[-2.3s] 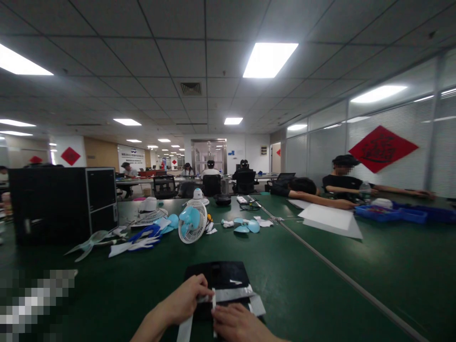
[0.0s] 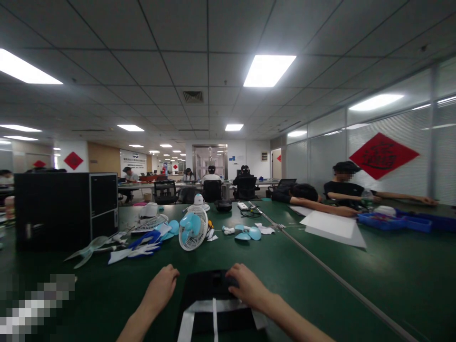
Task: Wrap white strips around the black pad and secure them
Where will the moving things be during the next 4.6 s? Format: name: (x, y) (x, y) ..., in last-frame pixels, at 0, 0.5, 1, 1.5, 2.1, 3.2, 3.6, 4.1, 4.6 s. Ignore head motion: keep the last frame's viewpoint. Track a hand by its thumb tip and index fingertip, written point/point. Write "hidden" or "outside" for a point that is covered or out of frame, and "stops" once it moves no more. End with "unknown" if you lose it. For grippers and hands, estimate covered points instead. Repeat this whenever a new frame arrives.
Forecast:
black pad: (219, 306) (219, 306) (273, 288) (331, 296) (338, 298) stops
joined white and translucent strips: (215, 306) (215, 306) (258, 273) (318, 281) (315, 284) (297, 253) (280, 231) (273, 253) (279, 253)
left hand: (175, 278)/(180, 280) (166, 281)/(171, 278) (167, 285)/(170, 280) stops
right hand: (232, 289)/(226, 280) (218, 282)/(217, 276) (272, 260)/(271, 262) (342, 276)/(343, 282) (352, 298)/(349, 301) (333, 268)/(327, 273) (293, 238)/(290, 241) (282, 263)/(285, 266) (338, 278)/(340, 282)

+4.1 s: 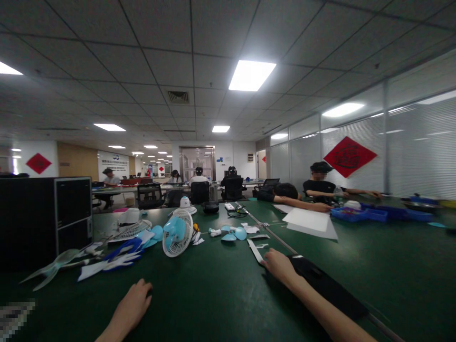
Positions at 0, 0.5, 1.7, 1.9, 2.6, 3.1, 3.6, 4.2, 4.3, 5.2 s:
black pad: (315, 287) (314, 290) (207, 309) (200, 313) (204, 304) (205, 302) stops
joined white and translucent strips: (257, 252) (262, 251) (262, 251) (262, 251) (259, 250) (265, 246) (262, 229) (210, 265) (208, 267) (204, 305)
left hand: (150, 296)/(153, 290) (149, 296)/(153, 290) (175, 292)/(173, 279) (182, 306)/(180, 280) (185, 300)/(180, 279) (184, 298)/(180, 278) (184, 298)/(180, 278) (173, 262)/(182, 267) (178, 265)/(187, 273) (179, 311)/(179, 316)
right hand: (266, 260)/(268, 263) (315, 269)/(316, 273) (205, 282)/(203, 273) (207, 280)/(206, 271) (261, 264)/(264, 262) (274, 259)/(271, 260) (277, 237)/(273, 238) (240, 269)/(239, 273) (238, 273)/(237, 277) (236, 296)/(235, 299)

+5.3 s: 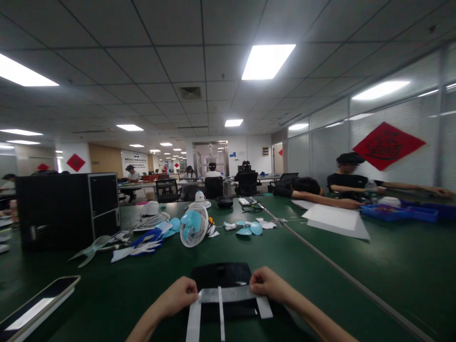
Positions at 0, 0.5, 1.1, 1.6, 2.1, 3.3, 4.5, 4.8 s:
left hand: (197, 298)/(198, 302) (198, 296)/(196, 302) (197, 297)/(196, 299) (206, 300)/(224, 294) (202, 299)/(223, 297) (200, 299)/(221, 302) stops
right hand: (253, 290)/(251, 291) (252, 290)/(249, 290) (252, 290)/(250, 289) (252, 291)/(250, 287) (223, 321)/(213, 309) (221, 323)/(215, 318) (225, 318)/(217, 314) (222, 314)/(220, 320)

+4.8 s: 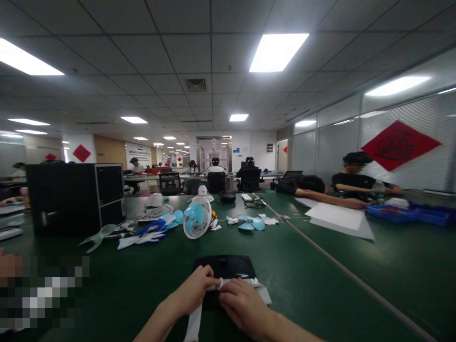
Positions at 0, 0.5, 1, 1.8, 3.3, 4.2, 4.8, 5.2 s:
black pad: (226, 279) (226, 279) (226, 279) (226, 279) (226, 285) (284, 270) (341, 298) (348, 300)
joined white and translucent strips: (222, 284) (222, 285) (222, 285) (222, 284) (221, 284) (269, 258) (319, 285) (318, 284)
left hand: (203, 288)/(223, 291) (203, 289)/(224, 291) (206, 287)/(224, 292) (205, 287)/(223, 292) (185, 265)/(190, 266) (177, 268)/(182, 265) stops
right hand: (224, 303)/(222, 308) (226, 309)/(225, 318) (224, 323)/(223, 322) (225, 330)/(222, 321) (233, 268)/(228, 256) (282, 248)/(281, 248) (337, 275)/(339, 277) (366, 298)/(371, 308)

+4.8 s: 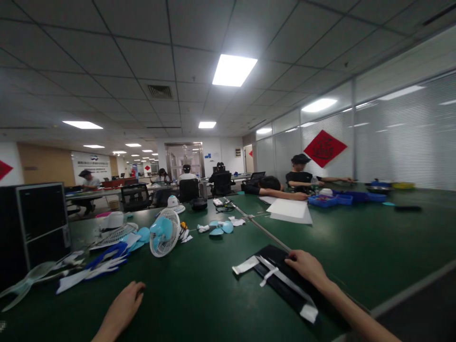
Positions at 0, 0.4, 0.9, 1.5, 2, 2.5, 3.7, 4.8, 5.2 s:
black pad: (286, 277) (288, 278) (288, 278) (288, 278) (288, 278) (288, 278) (288, 281) (198, 302) (198, 294)
joined white and translucent strips: (274, 271) (273, 271) (273, 271) (261, 248) (248, 234) (247, 240) stops
left hand: (141, 294)/(145, 289) (140, 293)/(144, 289) (141, 294)/(145, 289) (141, 295)/(146, 290) (141, 294)/(146, 289) (142, 294)/(147, 290) (144, 292)/(149, 287) (175, 301)/(171, 279) (175, 293)/(170, 276)
right hand: (286, 258)/(288, 260) (303, 272)/(307, 279) (305, 293)/(305, 291) (288, 258)/(285, 260) (252, 236)/(248, 237) (261, 248)/(257, 246) (288, 260)/(285, 260) (229, 254)/(228, 247) (243, 252)/(245, 245)

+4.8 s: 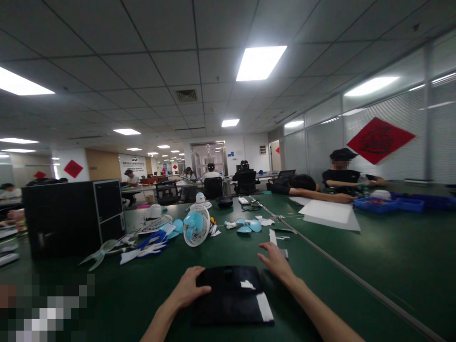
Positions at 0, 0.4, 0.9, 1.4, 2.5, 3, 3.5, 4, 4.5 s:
black pad: (231, 294) (230, 286) (229, 285) stops
joined white and translucent strips: (279, 241) (278, 239) (277, 238) (281, 225) (227, 278) (227, 288) stops
left hand: (210, 288)/(204, 269) (209, 281)/(203, 266) (210, 279)/(202, 264) (209, 278)/(203, 263) (211, 276)/(205, 286) (210, 287)/(206, 295) (208, 287)/(206, 293) (212, 291)/(229, 288) (211, 289)/(229, 289)
right hand: (260, 253)/(258, 247) (274, 253)/(276, 246) (274, 251)/(275, 248) (293, 234)/(291, 236) (257, 278)/(257, 279) (256, 283)/(254, 283) (256, 283)/(254, 281) (255, 285)/(254, 281) (240, 312)/(221, 307)

